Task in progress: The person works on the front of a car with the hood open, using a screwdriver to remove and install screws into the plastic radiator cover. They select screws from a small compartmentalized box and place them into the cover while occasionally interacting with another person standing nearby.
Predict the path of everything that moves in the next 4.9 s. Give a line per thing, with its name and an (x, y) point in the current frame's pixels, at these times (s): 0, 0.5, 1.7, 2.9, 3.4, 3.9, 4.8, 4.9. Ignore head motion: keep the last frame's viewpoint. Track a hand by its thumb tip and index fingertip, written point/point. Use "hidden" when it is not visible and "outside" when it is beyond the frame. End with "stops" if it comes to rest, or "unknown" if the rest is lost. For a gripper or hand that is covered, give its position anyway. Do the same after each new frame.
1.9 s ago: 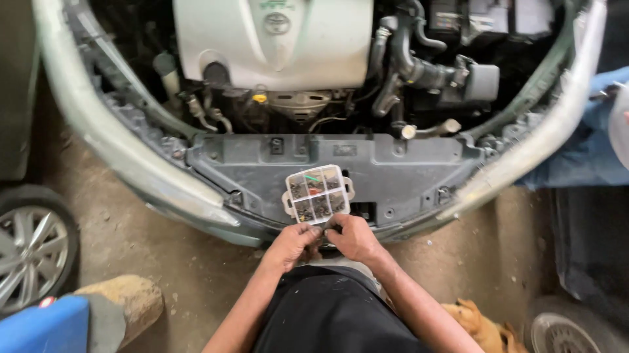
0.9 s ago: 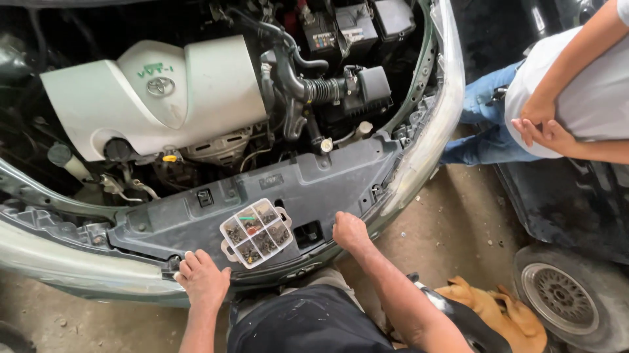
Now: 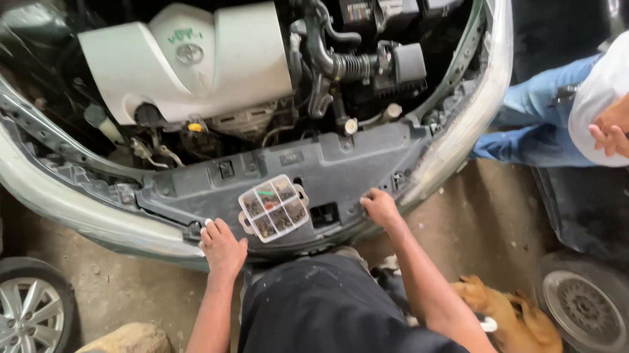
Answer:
right hand: (361, 203)/(363, 204) (325, 221)/(327, 216) (300, 192)/(300, 185) (279, 201)/(277, 196) (269, 208)/(268, 204) (260, 199)/(257, 195) (284, 228)/(284, 223) (283, 227)/(282, 223)

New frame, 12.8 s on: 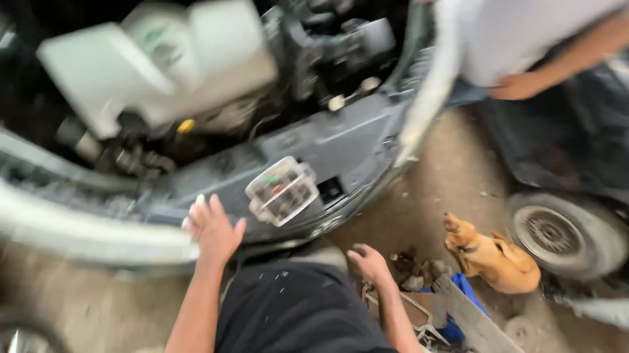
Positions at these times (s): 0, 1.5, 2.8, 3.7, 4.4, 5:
clear plastic compartment box of screws: (282, 191) (282, 191) (282, 191) (268, 208) (210, 210) (195, 232)
left hand: (242, 224)/(207, 201) (246, 234)/(192, 216) (252, 229)/(201, 211) (248, 221)/(236, 222) (188, 229)/(188, 231) (175, 253)/(174, 258)
right hand: (352, 256)/(359, 249) (307, 204)/(307, 207) (307, 201)/(307, 203) (297, 211)/(296, 209) (286, 235)/(285, 231) (267, 236)/(268, 233)

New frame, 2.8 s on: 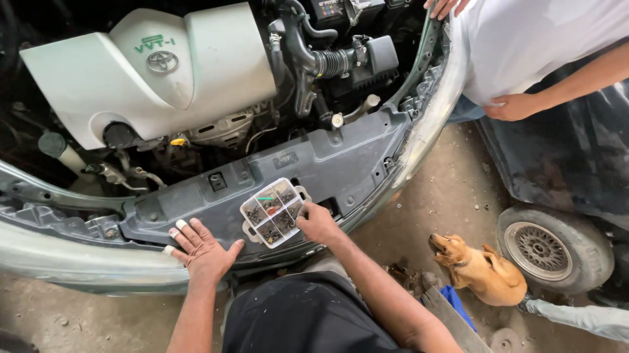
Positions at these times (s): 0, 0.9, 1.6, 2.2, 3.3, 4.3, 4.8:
clear plastic compartment box of screws: (275, 213) (259, 227) (197, 229) (179, 251) (191, 253) stops
left hand: (243, 242)/(190, 221) (238, 235)/(226, 235) (175, 242)/(175, 243) (160, 267)/(159, 271) (179, 262)/(178, 267) (150, 250)/(163, 263) (152, 252)/(166, 265)
right hand: (300, 218)/(301, 219) (290, 226)/(289, 225) (277, 251)/(277, 247) (257, 250)/(258, 247) (237, 243)/(241, 236) (205, 237)/(204, 232) (222, 272)/(223, 266)

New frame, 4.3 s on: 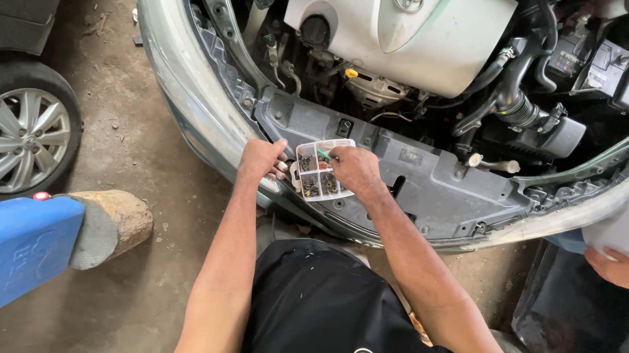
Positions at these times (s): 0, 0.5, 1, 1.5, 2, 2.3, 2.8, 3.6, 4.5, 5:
right hand: (333, 161)/(331, 157) (325, 198)/(326, 194) (338, 180)/(339, 175) (354, 189)/(357, 180) (352, 189)/(355, 183) (346, 187)/(349, 178) (348, 182)/(349, 177) (362, 182)/(358, 183) (344, 208)/(349, 205) (346, 205)/(354, 198)

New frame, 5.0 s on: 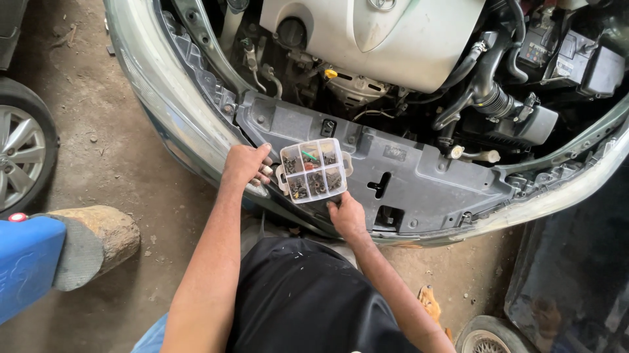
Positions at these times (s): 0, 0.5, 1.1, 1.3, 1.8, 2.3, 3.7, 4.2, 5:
left hand: (267, 147)/(269, 164) (269, 145)/(270, 162) (272, 148)/(274, 163) (277, 149)/(279, 166) (280, 151)/(281, 168) (281, 152)/(283, 170) (258, 152)/(259, 169) stops
right hand: (330, 204)/(338, 197) (336, 210)/(339, 207) (324, 184)/(324, 181) (328, 183)/(328, 181) (331, 185)/(336, 185) (331, 187)/(339, 185) (328, 208)/(330, 206) (326, 208)/(329, 207) (322, 209)/(328, 205)

